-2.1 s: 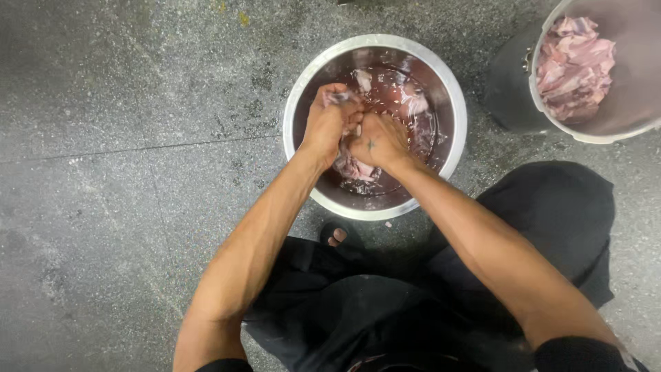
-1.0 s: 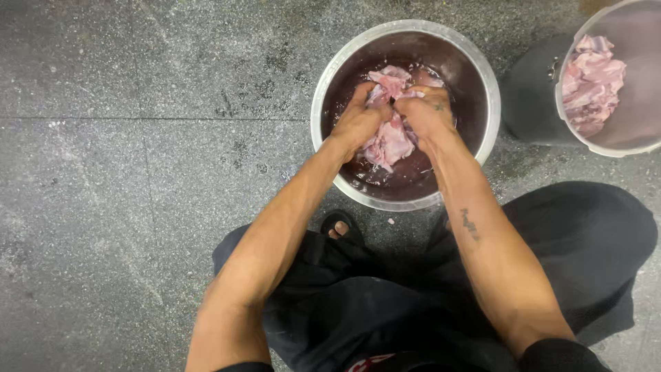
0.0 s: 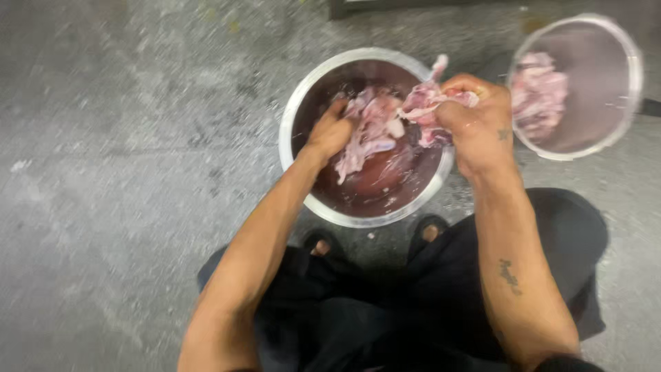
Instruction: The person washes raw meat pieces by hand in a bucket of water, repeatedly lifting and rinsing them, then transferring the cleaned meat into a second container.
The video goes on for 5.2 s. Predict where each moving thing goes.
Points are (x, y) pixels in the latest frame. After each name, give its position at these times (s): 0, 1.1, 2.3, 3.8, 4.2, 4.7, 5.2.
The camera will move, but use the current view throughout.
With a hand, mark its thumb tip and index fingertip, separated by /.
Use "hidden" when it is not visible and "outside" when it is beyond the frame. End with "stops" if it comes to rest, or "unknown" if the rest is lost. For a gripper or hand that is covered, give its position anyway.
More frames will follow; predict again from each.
bunch of raw meat pieces: (369, 129) (364, 148) (309, 60) (339, 97) (348, 96) (352, 100) (351, 111)
small clump of raw meat: hidden hidden hidden (437, 115) (453, 96) (470, 87) (457, 85)
left hand: (356, 119)/(349, 104) (365, 138)/(353, 142) (327, 120)/(283, 79) (304, 133)/(297, 97) (314, 148)/(336, 109) (327, 124)/(313, 81) (305, 122)/(324, 104)
right hand: (442, 108)/(437, 97) (419, 143)/(423, 121) (386, 115)/(370, 107) (422, 128)/(441, 70) (421, 125)/(471, 62) (430, 99)/(461, 62) (422, 108)/(427, 77)

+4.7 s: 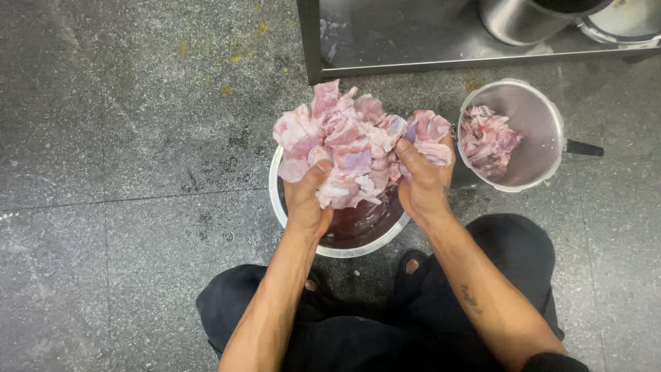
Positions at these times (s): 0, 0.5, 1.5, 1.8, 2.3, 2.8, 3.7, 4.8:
bunch of raw meat pieces: (343, 147) (340, 156) (313, 152) (325, 157) (328, 162) (334, 156) (342, 171) (346, 164)
small clump of raw meat: (430, 136) (420, 135) (455, 144) (539, 122) hidden hidden hidden hidden
left hand: (324, 166)/(309, 133) (302, 166)/(316, 151) (272, 166)/(281, 128) (284, 171)/(292, 138) (308, 179)/(295, 142) (314, 171)/(302, 146) (287, 162)/(298, 135) (313, 174)/(292, 127)
right hand: (402, 145)/(422, 119) (396, 153)/(398, 129) (450, 138)/(438, 121) (504, 118)/(567, 76) (374, 187)/(378, 152) (373, 190)/(386, 158) (388, 203)/(385, 191) (384, 181)/(373, 170)

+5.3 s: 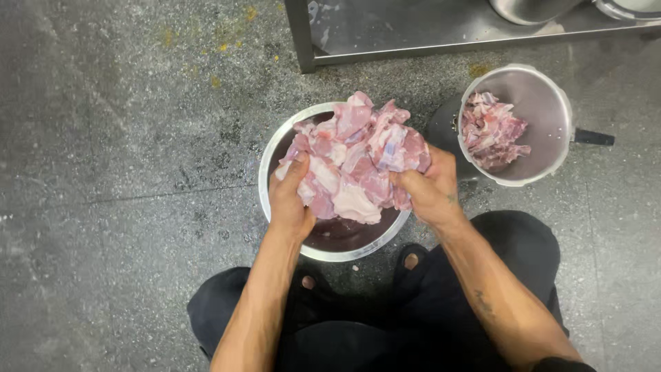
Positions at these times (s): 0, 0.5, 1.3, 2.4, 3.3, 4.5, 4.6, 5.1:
bunch of raw meat pieces: (354, 160) (373, 160) (357, 187) (343, 175) (348, 187) (326, 173) (322, 177) (273, 136)
left hand: (302, 158)/(311, 143) (357, 185)/(326, 126) (338, 187)/(332, 157) (324, 168)/(318, 146) (320, 168)/(332, 148) (292, 158)/(308, 127) (288, 157)/(301, 130) (216, 146)/(235, 145)
right hand: (394, 173)/(386, 151) (407, 165)/(398, 144) (391, 190)/(372, 164) (376, 187)/(361, 165) (381, 185)/(369, 178) (360, 184)/(349, 170) (351, 185)/(340, 165) (353, 187)/(347, 155)

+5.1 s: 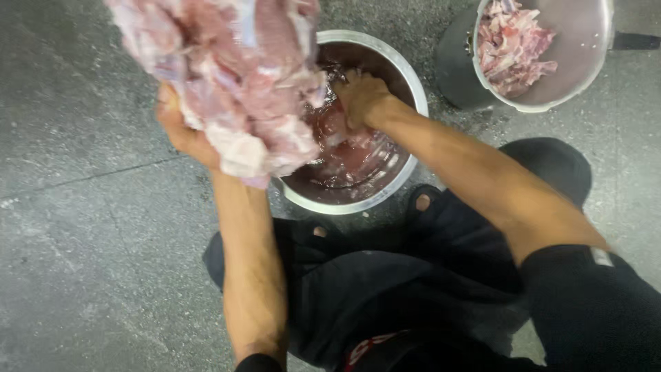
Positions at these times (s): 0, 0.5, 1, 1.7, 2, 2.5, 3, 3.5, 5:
bunch of raw meat pieces: (236, 74) (275, 79) (279, 80) (317, 98) (304, 119) (322, 133) (267, 88) (275, 82) (334, 49)
pink raw meat piece: hidden hidden hidden hidden hidden (408, 101) (412, 42) outside hidden
left hand: (164, 97)/(189, 93) (184, 85)/(210, 63) (189, 86)/(202, 43) (254, 91)/(260, 55) (266, 101)/(274, 63) (265, 97)/(275, 54) (204, 86)/(224, 44) (213, 81)/(240, 34) (285, 94)/(291, 52)
right hand: (353, 126)/(344, 89) (363, 106)/(344, 84) (345, 101)/(331, 94) (363, 101)/(351, 62) (347, 131)/(339, 98) (387, 84)/(359, 72) (435, 22)/(403, 24) outside (376, 39)/(387, 5)

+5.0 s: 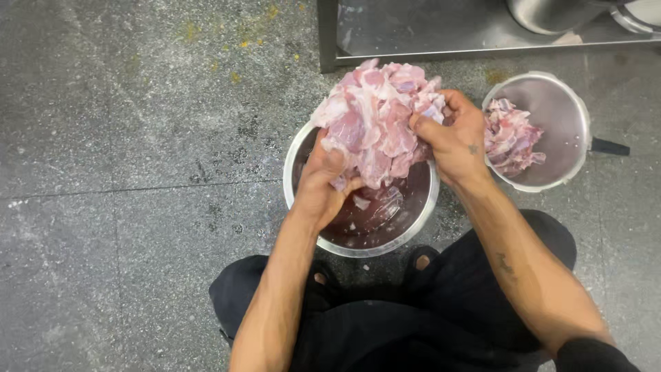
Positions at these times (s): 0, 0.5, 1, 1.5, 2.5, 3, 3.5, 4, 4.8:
bunch of raw meat pieces: (378, 120) (364, 134) (357, 138) (355, 152) (332, 137) (328, 129) (346, 138) (354, 137) (343, 171)
raw meat piece with fat: hidden hidden hidden hidden hidden hidden hidden (435, 121) (389, 137)
left hand: (340, 146)/(340, 117) (356, 155)/(343, 131) (334, 155)/(331, 136) (318, 154)/(329, 131) (291, 133)/(304, 115) (282, 135)/(291, 116) (290, 143)/(305, 117) (290, 138)/(320, 104) (351, 180)/(327, 174)
right hand: (411, 118)/(421, 97) (392, 156)/(384, 122) (380, 174)/(375, 124) (371, 188)/(369, 130) (384, 170)/(390, 137) (416, 139)/(413, 109) (372, 179)/(387, 101) (403, 175)/(395, 117) (390, 156)/(379, 129)

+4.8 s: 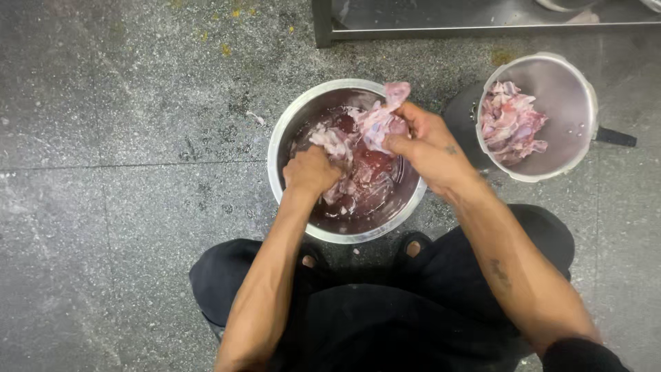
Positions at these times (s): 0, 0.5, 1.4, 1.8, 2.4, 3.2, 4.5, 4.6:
bunch of raw meat pieces: (336, 155) (300, 150) stops
raw meat piece with fat: (383, 122) (360, 142) (365, 136) (370, 135) (372, 117) (357, 129) (353, 141) (338, 116)
left hand: (344, 165)/(319, 157) (363, 163)/(357, 113) (360, 147)/(354, 113) (355, 147)/(353, 130) (345, 135)/(351, 112) (362, 145)/(348, 112) (355, 154)/(339, 126) (326, 125)/(322, 110)
right hand: (383, 142)/(374, 113) (364, 148)/(356, 124) (368, 147)/(368, 120) (365, 151)/(360, 122) (379, 129)/(378, 101) (369, 148)/(369, 116) (380, 141)/(363, 130) (372, 139)/(352, 136)

